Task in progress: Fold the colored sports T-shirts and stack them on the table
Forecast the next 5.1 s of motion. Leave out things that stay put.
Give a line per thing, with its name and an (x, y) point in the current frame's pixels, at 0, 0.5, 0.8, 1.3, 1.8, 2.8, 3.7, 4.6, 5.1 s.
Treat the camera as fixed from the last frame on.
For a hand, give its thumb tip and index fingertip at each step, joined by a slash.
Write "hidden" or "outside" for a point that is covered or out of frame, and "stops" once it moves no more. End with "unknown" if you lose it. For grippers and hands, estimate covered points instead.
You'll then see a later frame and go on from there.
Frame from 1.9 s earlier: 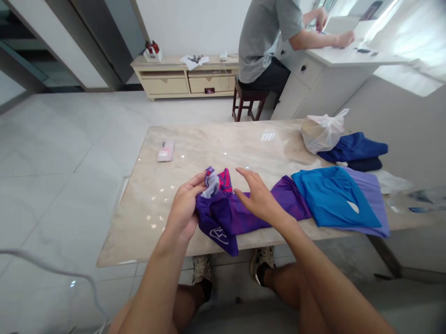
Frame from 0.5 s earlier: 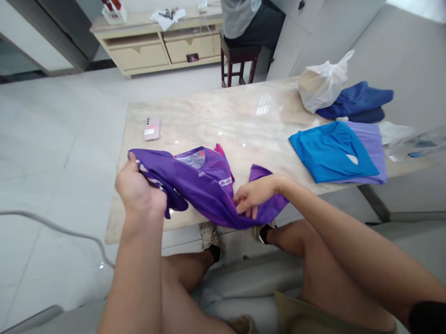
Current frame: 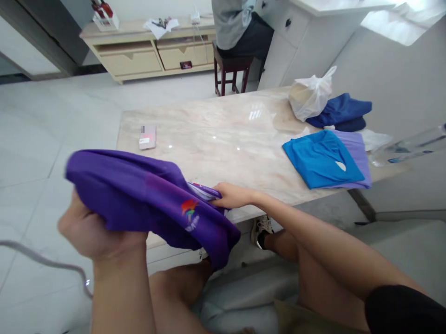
purple sports T-shirt with pink striped sleeve: (160, 199) (210, 191) (228, 238) outside hidden (219, 195) (224, 173) stops
left hand: (111, 168)/(127, 174) (149, 154)/(154, 153) (162, 221)/(149, 232) outside unknown

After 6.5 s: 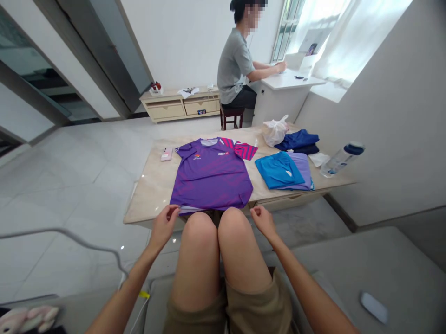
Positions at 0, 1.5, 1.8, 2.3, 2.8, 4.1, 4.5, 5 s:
purple sports T-shirt with pink striped sleeve: (212, 174) (212, 182) (211, 171) (208, 185) (210, 189) stops
left hand: (181, 209)/(180, 210) (198, 177)/(196, 170) (197, 162)/(194, 157) (192, 195)/(191, 187) (203, 184)/(205, 179) (216, 182)/(211, 181) (209, 186)/(205, 183) (199, 193)/(198, 185)
right hand: (251, 210)/(252, 212) (222, 172)/(227, 164) (216, 157)/(221, 150) (223, 187)/(228, 177) (220, 177)/(218, 173) (222, 172)/(224, 176) (228, 174)/(230, 177) (230, 183)/(231, 178)

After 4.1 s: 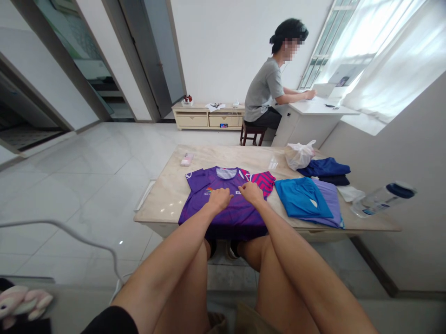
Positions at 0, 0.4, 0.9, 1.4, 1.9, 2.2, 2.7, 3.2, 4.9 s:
purple sports T-shirt with pink striped sleeve: (226, 202) (226, 202) (227, 202) (225, 206) (222, 206) (221, 206) (220, 205) (217, 205) (213, 206)
left hand: (232, 196)/(226, 194) (223, 199)/(219, 194) (212, 204)/(212, 195) (205, 202)/(202, 193) (204, 202)/(205, 193) (206, 203)/(208, 194) (210, 204)/(209, 198) (198, 197)/(194, 191) (206, 209)/(196, 192)
right hand: (239, 187)/(241, 191) (245, 190)/(246, 194) (246, 201)/(246, 195) (244, 201)/(245, 201) (239, 205)/(243, 203) (232, 204)/(236, 201) (224, 206)/(228, 202) (213, 196)/(216, 194) (265, 195)/(271, 194)

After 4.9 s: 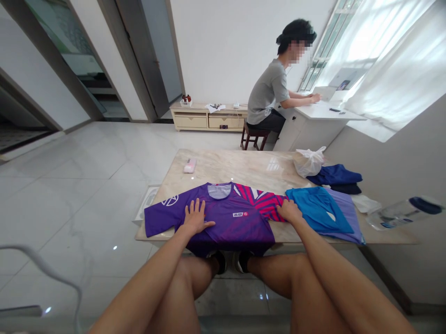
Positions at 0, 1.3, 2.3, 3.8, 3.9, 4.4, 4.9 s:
purple sports T-shirt with pink striped sleeve: (222, 217) (223, 218) (223, 218) (225, 217) (225, 218) (227, 209) (232, 214)
left hand: (215, 222)/(203, 202) (208, 211)/(200, 204) (173, 209)/(165, 208) (196, 194)/(191, 191) (199, 193)/(192, 191) (201, 168)/(199, 169) (195, 202)/(198, 201)
right hand: (277, 204)/(282, 203) (276, 200)/(278, 198) (245, 201)/(244, 200) (259, 193)/(261, 191) (253, 191)/(256, 190) (253, 167)/(254, 168) (272, 208)/(266, 206)

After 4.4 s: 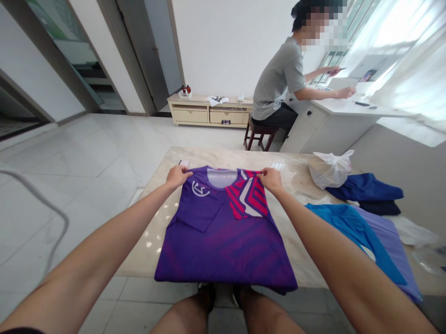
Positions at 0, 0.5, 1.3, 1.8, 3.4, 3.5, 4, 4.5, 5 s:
purple sports T-shirt with pink striped sleeve: (223, 227) (227, 242) (228, 245) (228, 245) (228, 245) (228, 245) (231, 241) (245, 256) (219, 251)
left hand: (192, 174)/(190, 175) (178, 224)/(182, 222) outside outside/(184, 327) outside outside (296, 273)/(280, 255) (303, 273)/(297, 276) (221, 263)/(222, 251)
right hand: (258, 174)/(259, 175) (282, 236)/(274, 231) outside outside (300, 240)/(295, 238) (303, 242)/(297, 239) (317, 243)/(312, 245) (285, 233)/(286, 243) (238, 214)/(236, 212)

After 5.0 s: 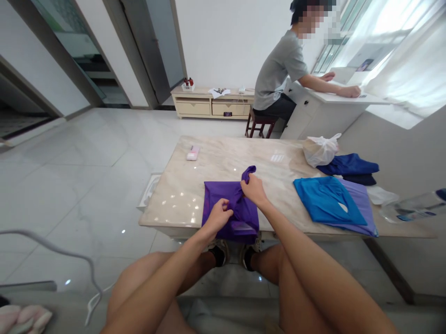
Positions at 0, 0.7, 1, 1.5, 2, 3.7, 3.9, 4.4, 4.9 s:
purple sports T-shirt with pink striped sleeve: (231, 207) (226, 210) (227, 212) (227, 173) (232, 196) (231, 198) (218, 202) (220, 198) (218, 196)
right hand: (244, 181)/(242, 181) (244, 204)/(248, 208) (242, 209)/(250, 211) (252, 164)/(254, 166) (253, 168)/(255, 167) (250, 200)/(248, 197) (249, 200)/(247, 195) (254, 209)/(252, 204) (261, 210)/(259, 206)

